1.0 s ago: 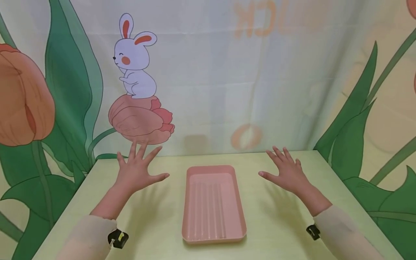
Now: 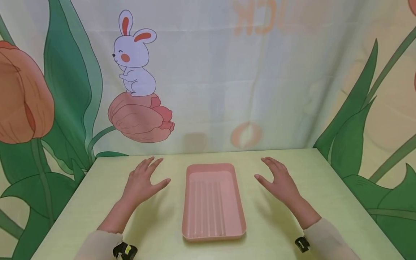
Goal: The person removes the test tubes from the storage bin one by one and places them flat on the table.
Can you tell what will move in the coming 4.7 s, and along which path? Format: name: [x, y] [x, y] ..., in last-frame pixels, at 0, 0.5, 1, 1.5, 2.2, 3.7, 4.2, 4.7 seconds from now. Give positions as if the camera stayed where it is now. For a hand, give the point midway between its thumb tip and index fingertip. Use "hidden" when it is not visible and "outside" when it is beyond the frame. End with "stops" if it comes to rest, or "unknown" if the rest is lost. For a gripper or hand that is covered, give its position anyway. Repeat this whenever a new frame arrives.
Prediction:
left hand: [165, 165] [167, 170] [171, 175] [175, 178] [177, 180] [182, 187] stops
right hand: [249, 163] [246, 166] [245, 169] [242, 169] [237, 169] [224, 170] [221, 171] [217, 173]

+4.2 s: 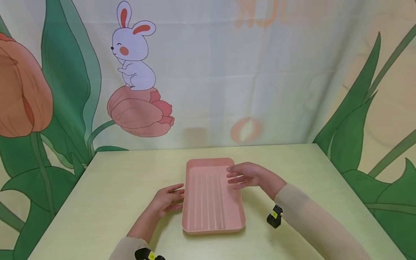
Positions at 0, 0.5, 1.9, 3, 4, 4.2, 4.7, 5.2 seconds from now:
right hand: [221, 166] [217, 168] [212, 175] [213, 182] [212, 180] [213, 180] [213, 177] [213, 174]

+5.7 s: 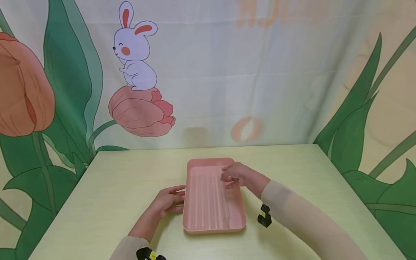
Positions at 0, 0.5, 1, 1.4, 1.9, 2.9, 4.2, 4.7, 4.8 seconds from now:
clear glass test tube: [224, 193] [226, 188] [231, 184] [236, 181] [242, 179] [249, 182] [248, 191] stops
right hand: [215, 170] [217, 166] [221, 162] [225, 160] [231, 158] [236, 163] [236, 172] stops

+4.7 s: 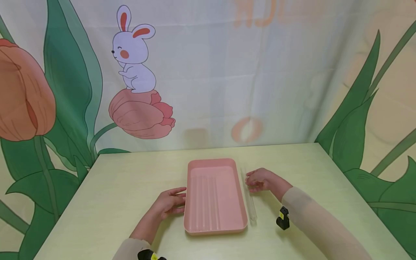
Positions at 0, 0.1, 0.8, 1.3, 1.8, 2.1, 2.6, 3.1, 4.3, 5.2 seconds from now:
right hand: [237, 174] [237, 175] [237, 176] [236, 176] [236, 176] [236, 177] [237, 177] [237, 177] [243, 158] [235, 156]

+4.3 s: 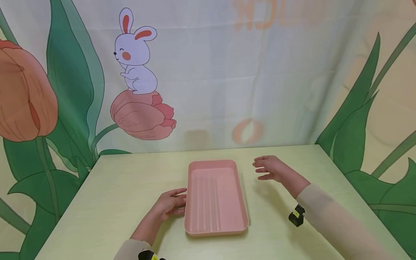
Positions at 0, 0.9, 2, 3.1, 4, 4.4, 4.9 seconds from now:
right hand: [244, 159] [236, 157] [216, 168] [209, 179] stops

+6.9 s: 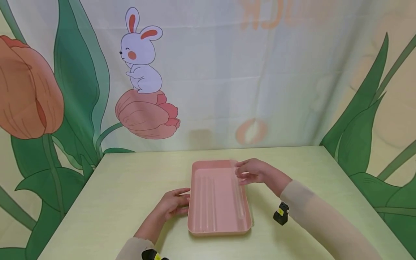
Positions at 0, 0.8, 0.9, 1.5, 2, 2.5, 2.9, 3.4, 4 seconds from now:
clear glass test tube: [238, 189] [253, 186] [254, 187] [256, 191] [256, 195] [256, 197] [254, 198] stops
right hand: [228, 164] [241, 163] [242, 164] [244, 168] [244, 171] [243, 174] [242, 174] [240, 175] [239, 177]

